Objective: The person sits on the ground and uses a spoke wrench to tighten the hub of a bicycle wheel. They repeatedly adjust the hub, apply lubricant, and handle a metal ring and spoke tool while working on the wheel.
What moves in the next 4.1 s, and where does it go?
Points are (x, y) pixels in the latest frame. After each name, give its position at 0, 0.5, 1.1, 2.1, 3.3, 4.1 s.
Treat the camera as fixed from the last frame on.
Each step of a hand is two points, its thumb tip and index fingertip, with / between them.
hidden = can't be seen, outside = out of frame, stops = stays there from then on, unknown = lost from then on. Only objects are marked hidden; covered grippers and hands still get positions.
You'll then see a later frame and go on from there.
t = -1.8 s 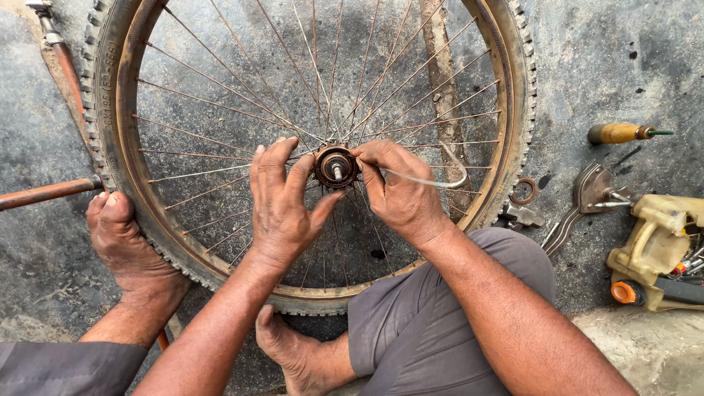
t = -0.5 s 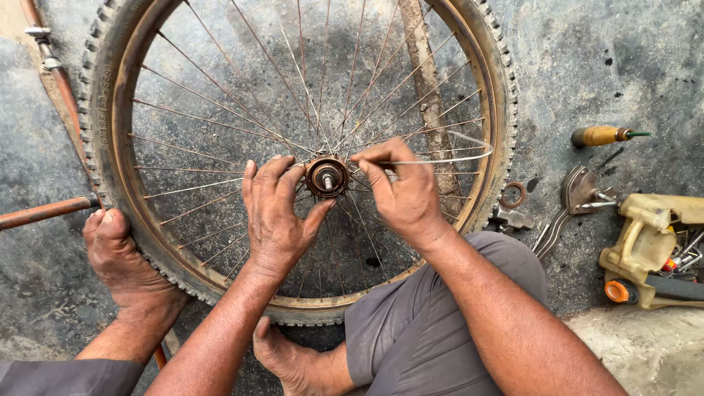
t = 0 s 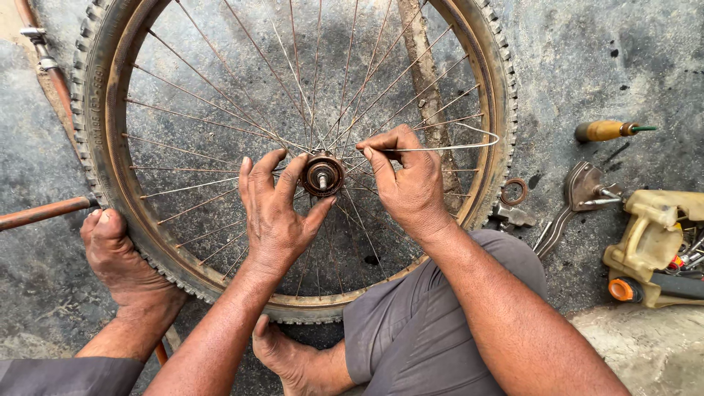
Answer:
bent wire spoke tool: (462, 146) (459, 148) (453, 149) (461, 145) (574, 250) (574, 250)
rusty metal lock ring: (514, 191) (514, 191) (514, 191) (514, 191) (514, 191) (534, 202)
left hand: (330, 203)/(302, 156) (340, 197)/(296, 168) (345, 197)/(296, 166) (337, 200)/(304, 156) (303, 210)/(270, 146) (356, 230)/(357, 207)
right hand: (367, 148)/(370, 147) (366, 148)/(369, 146) (364, 148)/(367, 147) (370, 147)/(374, 146) (526, 240)/(540, 230) (547, 194)/(539, 186)

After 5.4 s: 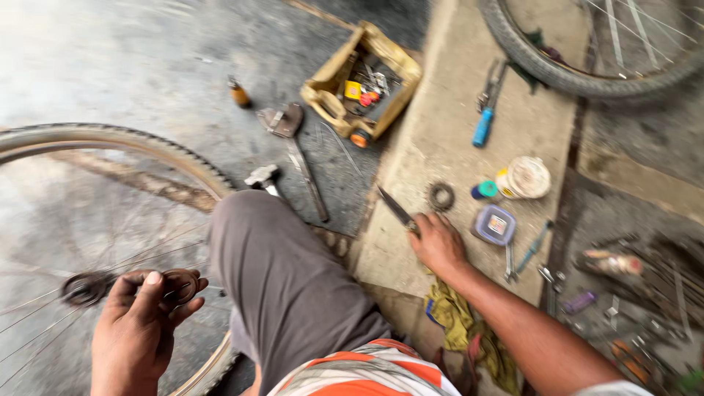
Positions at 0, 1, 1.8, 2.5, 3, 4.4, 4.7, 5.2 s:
rusty metal lock ring: (176, 288) hidden hidden hidden hidden hidden (44, 352) (60, 331)
left hand: (150, 278)/(156, 278) (109, 389)/(121, 384) (189, 320)/(192, 317) (170, 309)/(182, 311) (86, 313)/(109, 309) (48, 347)/(66, 340) (42, 360)/(33, 344) (56, 343)/(52, 319)
right hand: (409, 235)/(417, 218) (311, 203)/(304, 192) (309, 189)/(309, 181) (297, 177)/(304, 175) (88, 330)/(61, 338) (77, 317)/(43, 306) (40, 325)/(18, 312) (65, 309)/(70, 305)

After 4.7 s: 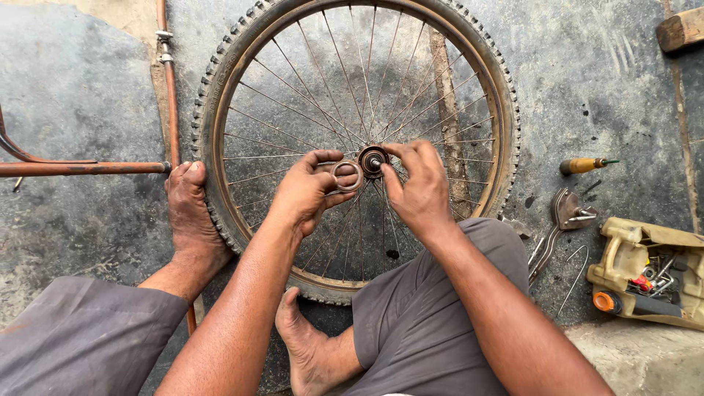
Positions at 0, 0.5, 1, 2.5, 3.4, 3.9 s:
rusty metal lock ring: (347, 176) (397, 196) (399, 192) (407, 194) (407, 200) (400, 202)
left hand: (338, 177)/(338, 157) (382, 196)/(392, 176) (386, 191)/(391, 176) (396, 188)/(405, 174) (392, 194)/(403, 189) (384, 200)/(391, 193)
right hand: (382, 169)/(388, 148) (412, 186)/(409, 183) (426, 188)/(412, 180) (433, 190)/(421, 177) (433, 184)/(421, 188) (385, 220)/(404, 181)

